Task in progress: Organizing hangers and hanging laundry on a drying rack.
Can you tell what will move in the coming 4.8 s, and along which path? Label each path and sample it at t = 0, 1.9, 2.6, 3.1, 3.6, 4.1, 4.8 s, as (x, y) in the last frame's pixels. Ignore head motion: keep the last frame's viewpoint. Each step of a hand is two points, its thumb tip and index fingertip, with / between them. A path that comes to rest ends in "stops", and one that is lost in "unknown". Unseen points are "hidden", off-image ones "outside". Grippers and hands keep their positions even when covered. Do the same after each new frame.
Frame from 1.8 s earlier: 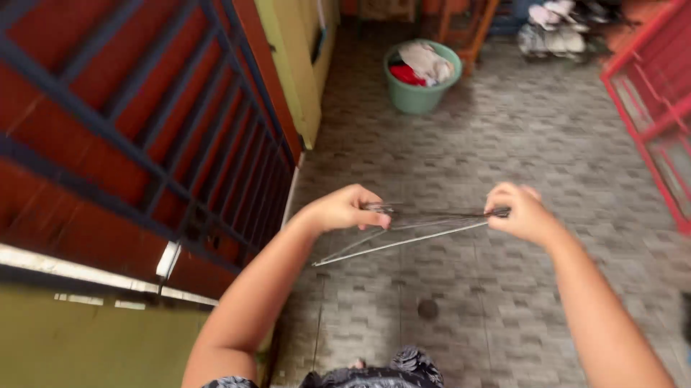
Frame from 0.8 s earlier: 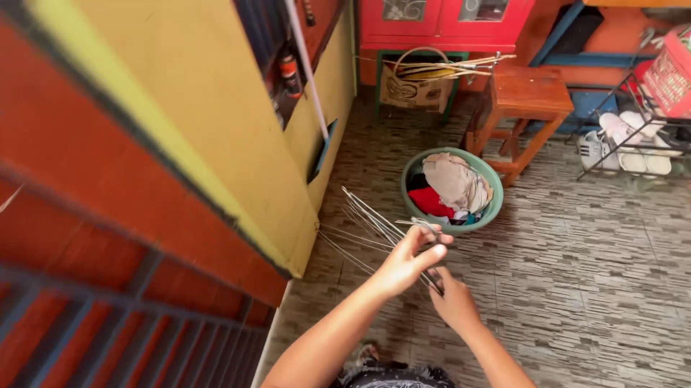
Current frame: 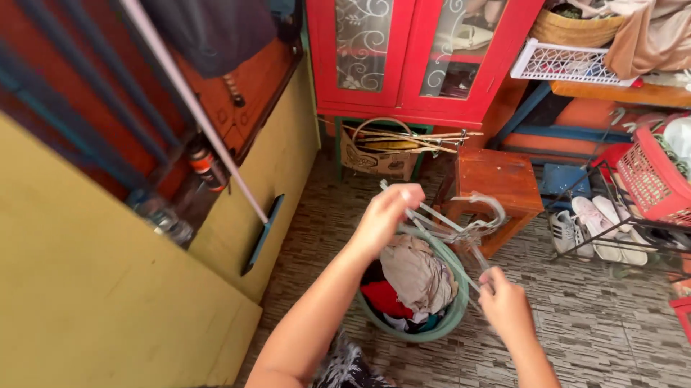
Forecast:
bunch of wire hangers: (448, 232) hidden hidden outside outside (268, 10) (216, 0)
left hand: (412, 196)/(420, 191) outside outside outside outside (219, 46)/(237, 25) (319, 131)/(277, 116)

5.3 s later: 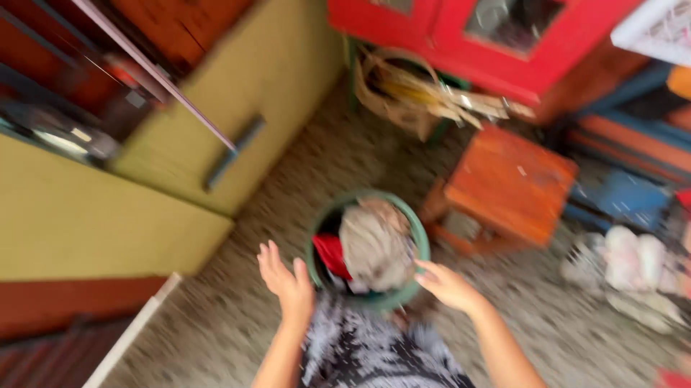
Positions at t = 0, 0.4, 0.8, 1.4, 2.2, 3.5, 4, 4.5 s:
beige elastic-waist shorts: (376, 248) (376, 248) (376, 248) (371, 247) (418, 241) (351, 218) (306, 145) (513, 157)
left hand: (298, 255)/(269, 238) (322, 271)/(304, 255) (348, 286)/(339, 279) (367, 317)/(366, 317) (380, 244)/(374, 227) (244, 205)/(272, 180) (363, 139)/(370, 124) (468, 191)/(463, 167)
right hand: (417, 273)/(415, 256) (424, 275)/(425, 261) (413, 276)/(414, 274) (395, 269)/(409, 257) (429, 236)/(435, 223) (456, 102)/(456, 91) (380, 156)/(379, 119) (521, 134)/(519, 116)

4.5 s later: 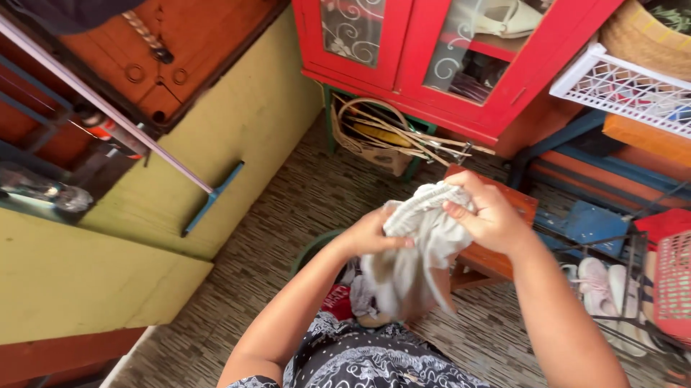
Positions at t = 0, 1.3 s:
beige elastic-waist shorts: (419, 242) (273, 210)
left hand: (408, 248)/(407, 224) (276, 215)/(271, 204)
right hand: (441, 207)/(440, 192) outside

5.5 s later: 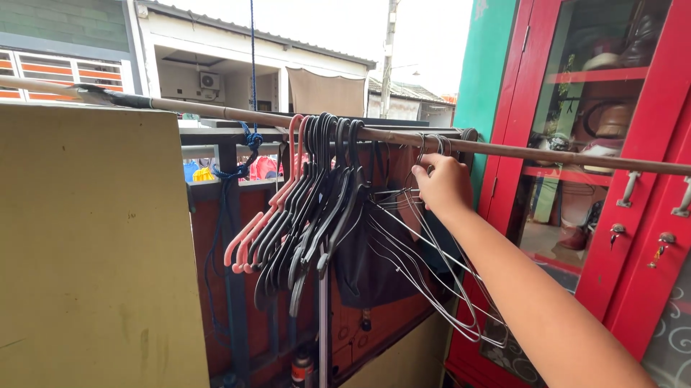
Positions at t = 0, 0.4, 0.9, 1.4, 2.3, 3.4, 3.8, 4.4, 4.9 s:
single wire hanger: hidden (463, 245) (467, 280) outside outside outside outside outside outside
right hand: (414, 168)/(416, 168) (433, 163)/(438, 167) (447, 198)/(448, 203) (508, 364)/(506, 373) outside outside outside outside outside

